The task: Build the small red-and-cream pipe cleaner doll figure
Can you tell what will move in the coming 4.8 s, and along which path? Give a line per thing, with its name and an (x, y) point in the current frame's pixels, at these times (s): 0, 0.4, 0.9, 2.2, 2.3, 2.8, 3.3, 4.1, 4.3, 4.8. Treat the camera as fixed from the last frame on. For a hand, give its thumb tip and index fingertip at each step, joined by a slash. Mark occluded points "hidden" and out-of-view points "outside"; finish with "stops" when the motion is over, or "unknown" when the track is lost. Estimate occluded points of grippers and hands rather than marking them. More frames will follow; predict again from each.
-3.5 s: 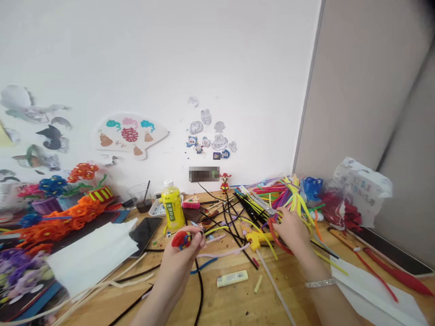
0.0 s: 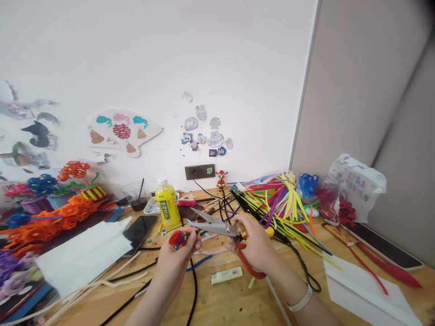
red-handled scissors: (231, 232) (225, 238) (224, 237) (222, 239) (222, 239) (255, 213) (297, 211) (304, 229) stops
small red-and-cream pipe cleaner doll: (179, 240) (177, 241) (177, 241) (178, 242) (178, 241) (176, 238) (184, 238) (203, 245) (206, 249) (209, 253)
left hand: (199, 232)/(196, 235) (198, 235)/(195, 234) (196, 234)/(194, 235) (199, 234)/(197, 244) (198, 234)/(196, 244) (197, 233)/(194, 236) (205, 236)/(201, 242) (219, 243)/(216, 259) (211, 236)/(216, 257) (211, 237)/(218, 251)
right hand: (231, 243)/(233, 221) (225, 250)/(227, 226) (226, 250)/(227, 227) (223, 257)/(224, 231) (223, 257)/(224, 233) (254, 218)/(257, 205) (298, 212)/(294, 210) (221, 245)/(219, 246) (218, 253)/(215, 254) (217, 259)/(217, 258)

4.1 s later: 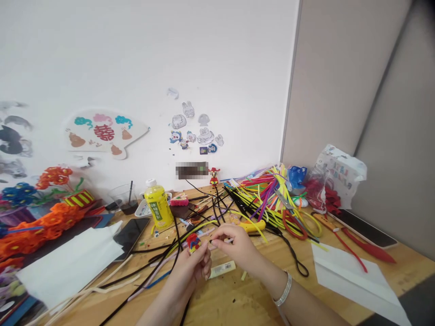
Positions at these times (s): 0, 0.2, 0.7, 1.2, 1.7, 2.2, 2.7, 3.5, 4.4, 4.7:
small red-and-cream pipe cleaner doll: (194, 244) (197, 248) (199, 252) (199, 251) (196, 252) stops
left hand: (210, 240)/(207, 256) (201, 235)/(207, 254) (202, 235)/(210, 248) (200, 234)/(211, 246) (198, 236)/(210, 248) (196, 235)/(208, 248) (198, 236)/(209, 248) (200, 236)/(208, 251) (198, 236)/(208, 250) (196, 235)/(206, 249)
right hand: (213, 242)/(210, 244) (210, 250)/(206, 251) (208, 256)/(209, 255) (206, 253)/(207, 253) (207, 254)/(204, 254) (207, 255)/(205, 254) (206, 255)/(204, 258) (207, 256)/(205, 258) (205, 261)/(205, 256) (211, 248)/(210, 247)

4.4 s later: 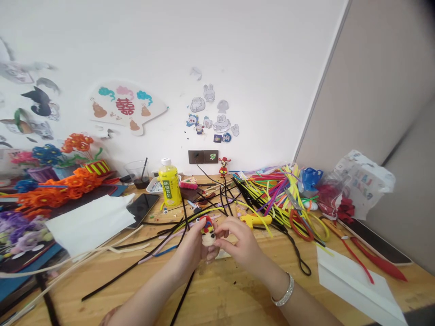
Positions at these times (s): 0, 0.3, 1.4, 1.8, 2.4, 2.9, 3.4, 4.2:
small red-and-cream pipe cleaner doll: (208, 232) (206, 230) (212, 237) stops
long black pipe cleaner: (190, 279) (190, 279) (190, 279) (190, 279) (186, 218) (208, 232) (197, 234) (214, 216)
left hand: (209, 217)/(217, 231) (207, 216)/(215, 231) (202, 231)/(205, 237) (194, 230)/(191, 237) (189, 221)/(188, 226) (209, 218)/(207, 220) (182, 201)/(179, 206) (205, 242)/(205, 244)
right hand: (214, 241)/(214, 237) (221, 230)/(219, 230) (220, 239)/(223, 241) (219, 239)/(223, 241) (216, 242)/(221, 234) (212, 235)/(207, 229) (204, 250)/(205, 241) (217, 228)/(213, 249)

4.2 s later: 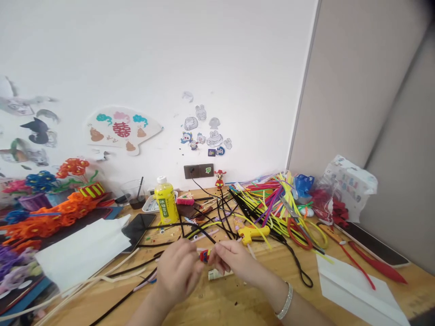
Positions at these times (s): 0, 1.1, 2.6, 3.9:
long black pipe cleaner: (206, 234) (209, 249) (184, 256) (182, 259)
left hand: (203, 261)/(202, 264) (205, 248)/(212, 236) (211, 254)/(217, 260) (219, 248)/(217, 260)
right hand: (214, 244)/(211, 267) (216, 250)/(218, 256) (218, 243)/(216, 243) (216, 241)/(216, 246)

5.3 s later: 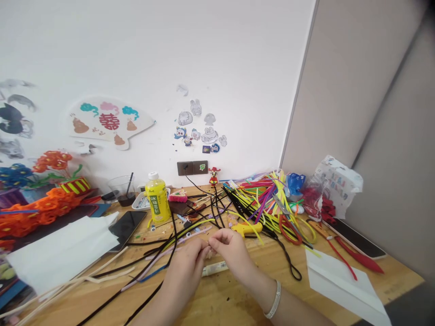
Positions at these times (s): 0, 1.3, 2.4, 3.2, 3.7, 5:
long black pipe cleaner: (160, 286) (157, 296) (204, 242) (169, 261) (170, 262) (150, 264)
left hand: (207, 248)/(209, 258) (205, 246)/(213, 240) (203, 249)/(207, 251) (202, 246)/(203, 244) (203, 247)/(203, 246) (194, 236)/(195, 237)
right hand: (208, 240)/(209, 245) (208, 236)/(208, 241) (205, 241)/(205, 244) (209, 239)/(208, 245) (207, 240)/(207, 247) (214, 270)/(209, 262)

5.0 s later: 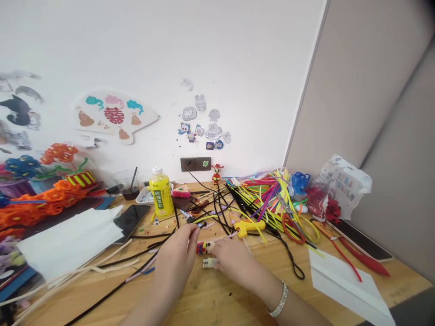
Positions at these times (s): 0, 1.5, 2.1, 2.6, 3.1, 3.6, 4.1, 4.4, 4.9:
long black pipe cleaner: (154, 257) (153, 275) (155, 276) (154, 277) (155, 279) (155, 268) (156, 272) (156, 273) (208, 234)
white lighter: (212, 263) (219, 237) (215, 237) (215, 236) (220, 235) (218, 235) (218, 237) (218, 236) (217, 240)
left hand: (197, 231)/(198, 232) (202, 237)/(203, 232) (203, 239)/(203, 236) (203, 239)/(203, 237) (202, 238)/(204, 232) (202, 239)/(204, 234) (202, 237)/(204, 241) (204, 238)/(205, 240) (208, 233)/(202, 250)
right hand: (216, 265)/(211, 257) (219, 231)/(224, 245) (215, 237)/(221, 251) (215, 236)/(222, 249) (220, 231)/(226, 244) (218, 232)/(225, 245) (219, 235)/(227, 247) (219, 232)/(226, 245) (217, 235)/(226, 250)

